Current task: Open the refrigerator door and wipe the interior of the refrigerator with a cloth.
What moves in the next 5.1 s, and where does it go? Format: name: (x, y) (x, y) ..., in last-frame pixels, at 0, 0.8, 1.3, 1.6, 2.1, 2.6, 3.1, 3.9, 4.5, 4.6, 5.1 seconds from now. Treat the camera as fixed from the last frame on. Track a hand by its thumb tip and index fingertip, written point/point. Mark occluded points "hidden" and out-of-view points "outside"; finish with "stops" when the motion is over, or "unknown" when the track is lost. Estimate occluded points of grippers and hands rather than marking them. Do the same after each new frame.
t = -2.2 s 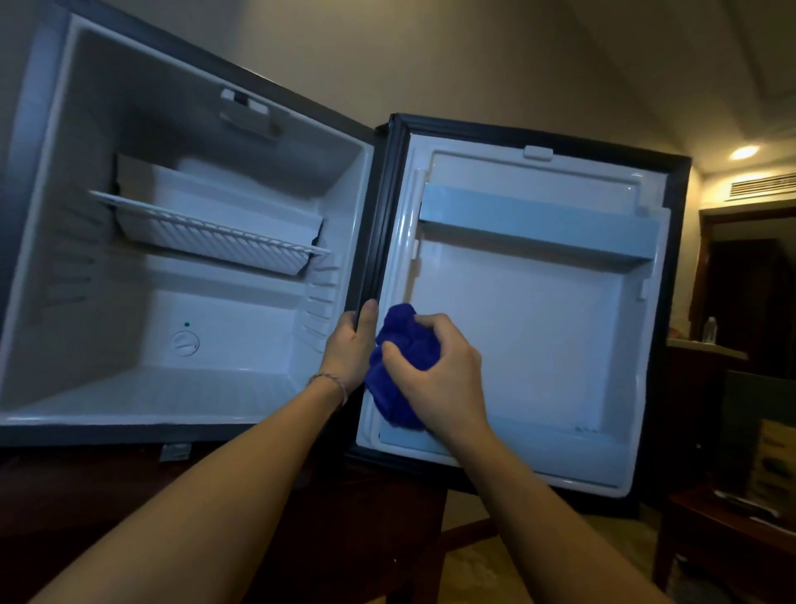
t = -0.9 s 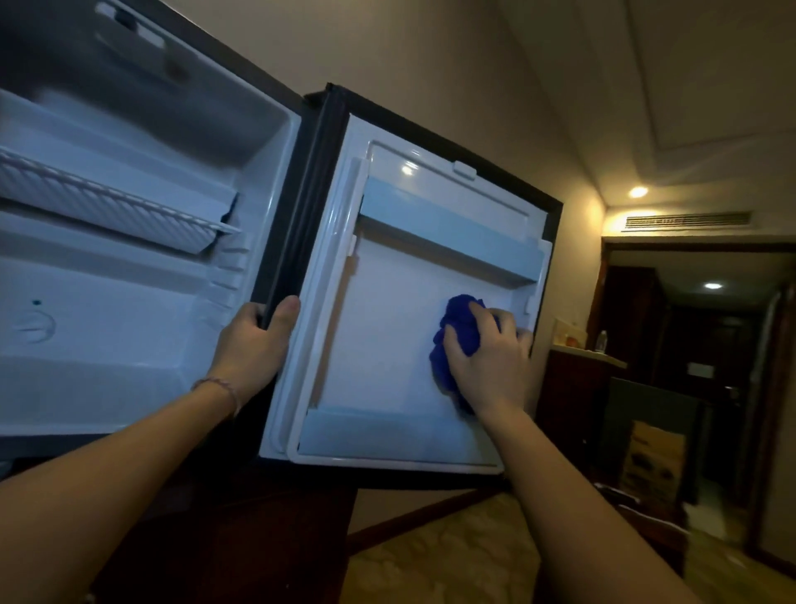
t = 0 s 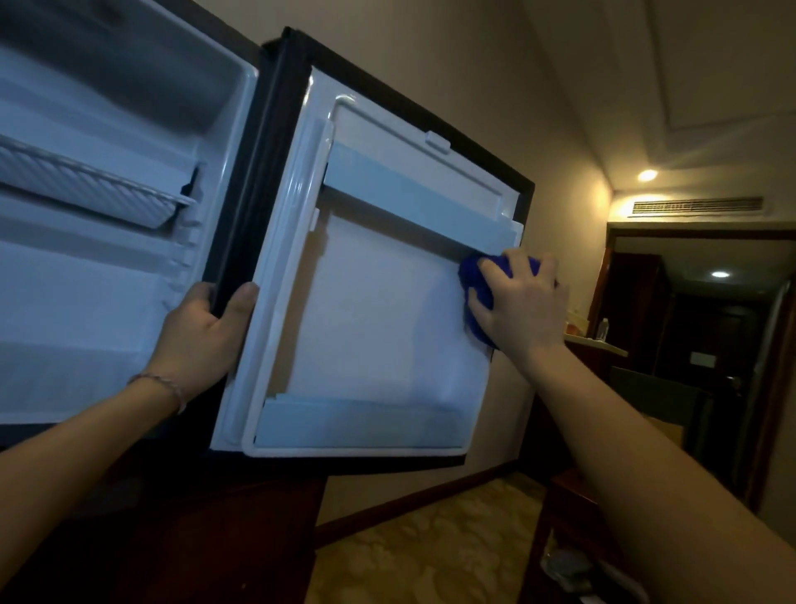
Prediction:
blue cloth: (485, 289) (434, 352) (454, 325) (466, 317) (449, 381) (488, 323) (486, 416) (551, 319) (594, 287) (611, 259) (598, 338)
mini fridge door: (379, 274) (370, 282) (373, 274) (374, 272) (366, 277) (373, 283) (380, 287) (393, 296) (398, 303) (400, 304) (392, 298)
left hand: (253, 278)/(228, 295) (255, 284)/(228, 287) (254, 282)/(220, 281) (252, 283)/(228, 284) (262, 277)/(223, 283) (247, 279)/(231, 303) (250, 287)/(238, 302) (291, 155)/(255, 140) (445, 144)/(380, 169) (442, 132)/(374, 166) (435, 119)/(368, 162)
right hand: (477, 295)/(489, 269) (424, 347)/(433, 324) (444, 314)/(457, 294) (455, 300)/(468, 279) (438, 364)/(451, 342) (479, 305)/(496, 287) (477, 398)/(491, 373) (552, 277)/(570, 256) (611, 242)/(638, 228) (642, 207)/(667, 200) (606, 268)/(608, 289)

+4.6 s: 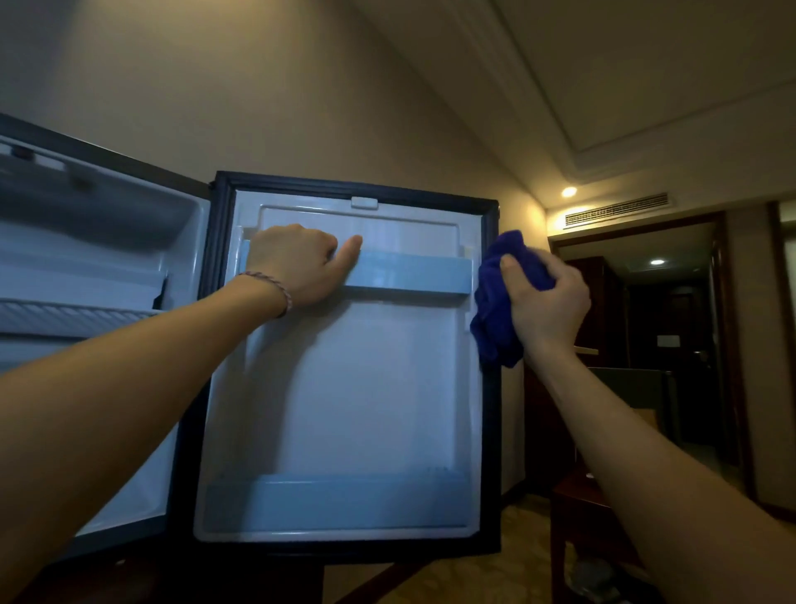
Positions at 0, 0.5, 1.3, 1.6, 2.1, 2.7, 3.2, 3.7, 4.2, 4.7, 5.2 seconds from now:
blue cloth: (501, 299) (500, 361) (493, 393) (488, 277) (478, 534) (484, 290) (479, 521) (482, 289) (469, 338) (392, 255) (332, 237)
mini fridge door: (351, 367) (344, 364) (347, 360) (353, 369) (346, 355) (349, 365) (352, 357) (351, 366) (350, 352) (355, 318) (362, 287)
left hand: (357, 234)/(312, 265) (349, 228)/(308, 263) (352, 227)/(308, 266) (348, 226)/(306, 264) (357, 234)/(314, 270) (351, 231)/(309, 268) (357, 234)/(318, 272) (350, 231)/(310, 269) (359, 240)/(326, 272) (320, 263)/(316, 272) (306, 189)/(299, 201)
right hand: (508, 261)/(527, 250) (493, 309)/(498, 324) (486, 348)/(503, 332) (463, 226)/(485, 223) (469, 477)/(484, 476) (471, 241)/(487, 245) (474, 472)/(478, 463) (472, 232)/(486, 236) (463, 304)/(479, 299) (368, 241)/(375, 242) (315, 223)/(325, 243)

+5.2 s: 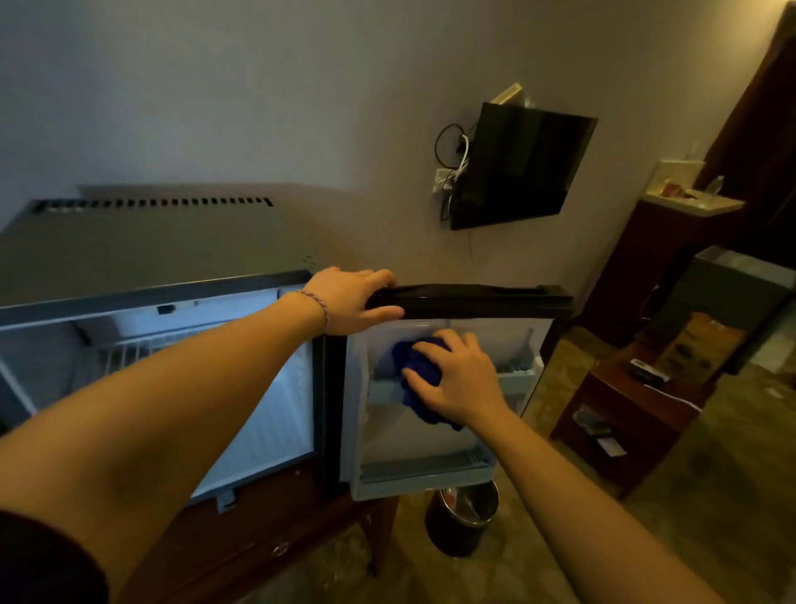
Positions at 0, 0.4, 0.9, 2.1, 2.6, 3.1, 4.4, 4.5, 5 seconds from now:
blue cloth: (423, 374) (403, 387) (490, 363) (475, 357) (414, 367) (410, 352) (397, 340) (395, 338) (399, 309)
mini fridge door: (445, 392) (451, 377) (451, 375) (453, 365) (456, 364) (453, 363) (448, 350) (448, 350) (437, 343)
left hand: (402, 311)/(395, 284) (418, 310)/(373, 301) (418, 304)/(374, 300) (418, 299)/(372, 296) (416, 296)/(372, 296) (416, 296)/(374, 296) (417, 291)/(372, 295) (417, 288)/(371, 295) (407, 281)/(365, 291)
right hand: (408, 376)/(416, 356) (374, 379)/(382, 361) (474, 358)/(473, 339) (462, 347)/(462, 331) (409, 368)/(411, 350) (422, 318)/(428, 321) (434, 301)/(426, 313) (435, 299)/(426, 311) (444, 285)/(437, 293)

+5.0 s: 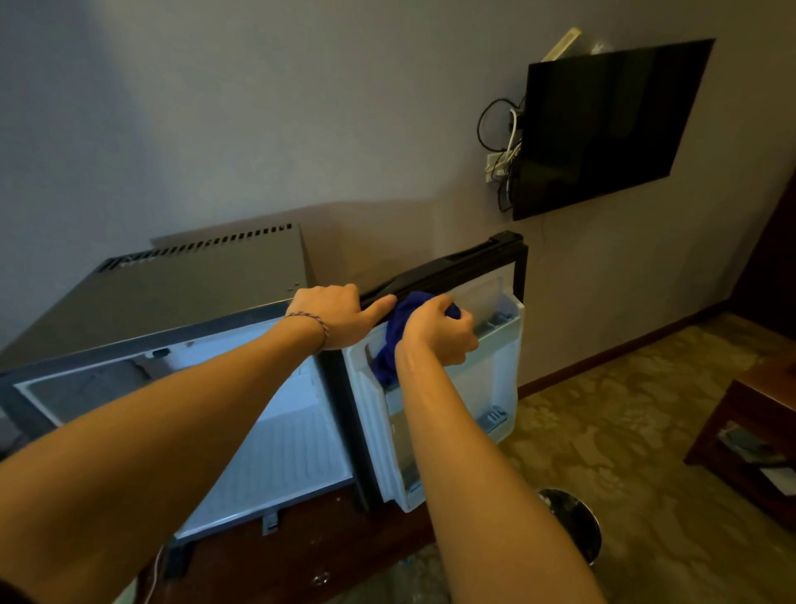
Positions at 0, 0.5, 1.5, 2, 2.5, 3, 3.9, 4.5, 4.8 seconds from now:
blue cloth: (402, 331) (449, 305) (419, 313) (451, 301) (430, 319) (500, 314) (560, 356) (286, 435) (40, 535)
mini fridge door: (442, 371) (433, 373) (430, 368) (433, 373) (441, 376) (455, 396) (449, 402) (471, 388) (471, 388)
left hand: (397, 301)/(355, 315) (395, 301)/(352, 310) (392, 295)/(353, 315) (393, 298)/(355, 316) (392, 297)/(355, 316) (393, 307)/(356, 320) (393, 313)/(365, 331) (186, 425)/(179, 414) outside
right hand: (451, 299)/(449, 308) (485, 269)/(486, 278) (465, 287)/(462, 296) (486, 267)/(483, 279) (473, 293)/(472, 303) (550, 284)/(546, 299) (572, 304)/(585, 305) (258, 408)/(282, 383) outside/(37, 479)

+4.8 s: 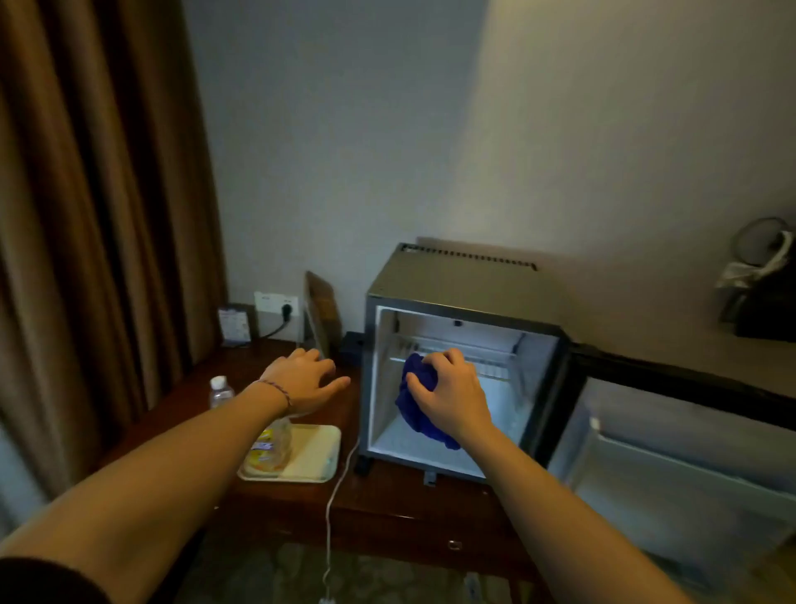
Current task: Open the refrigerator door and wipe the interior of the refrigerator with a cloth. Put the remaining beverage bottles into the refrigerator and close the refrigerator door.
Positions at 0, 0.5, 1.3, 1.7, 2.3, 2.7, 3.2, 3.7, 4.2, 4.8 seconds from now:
blue cloth: (420, 399) (310, 392) (300, 386) (304, 396) stops
clear water bottle with white cap: (221, 395) (221, 395) (221, 395) (229, 404) (218, 408) (207, 428) (310, 438) (413, 437) (428, 429) (428, 424)
yellow-label beverage bottle: (270, 446) (270, 446) (270, 446) (270, 446) (270, 446) (263, 443) (361, 457) (459, 433) (467, 430) (463, 420)
left hand: (347, 378)/(331, 373) (234, 391)/(223, 381) (238, 376)/(228, 375) (235, 381)/(230, 382) (233, 375)/(229, 378) (223, 381)/(222, 385) (321, 391)/(317, 394) (424, 392)/(414, 391) (445, 392)/(438, 393) (435, 382)/(435, 380)
right hand: (412, 374)/(422, 368) (297, 376)/(308, 365) (289, 381)/(297, 379) (280, 397)/(289, 392) (249, 365)/(261, 375) (264, 425)/(266, 415) (353, 419)/(359, 421) (457, 395)/(460, 399) (472, 396)/(471, 402) (467, 392)/(474, 391)

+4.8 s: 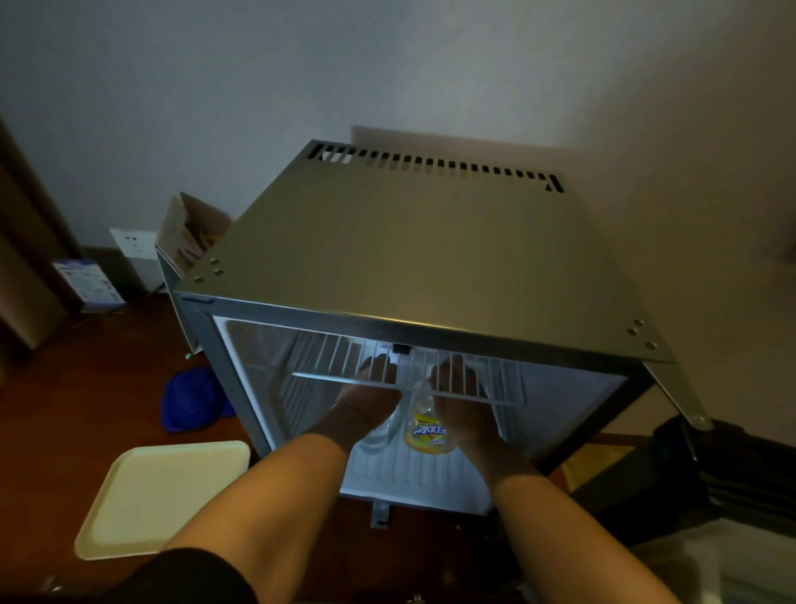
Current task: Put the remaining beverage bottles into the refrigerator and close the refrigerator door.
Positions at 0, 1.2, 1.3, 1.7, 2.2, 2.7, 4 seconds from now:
mini fridge door: (703, 529) (703, 529) (703, 529) (715, 523) (705, 571) outside (419, 438)
clear water bottle with white cap: (378, 430) (377, 390) (377, 390) (377, 390) (377, 390) (377, 390) hidden
yellow-label beverage bottle: (429, 422) (427, 389) (427, 389) (427, 389) (427, 389) (427, 389) hidden
left hand: (383, 384)/(384, 376) (449, 506)/(397, 464) (478, 549)/(418, 499) outside/(535, 576) outside unknown
right hand: (433, 398)/(445, 391) (468, 547)/(476, 492) (498, 603)/(499, 533) outside outside unknown

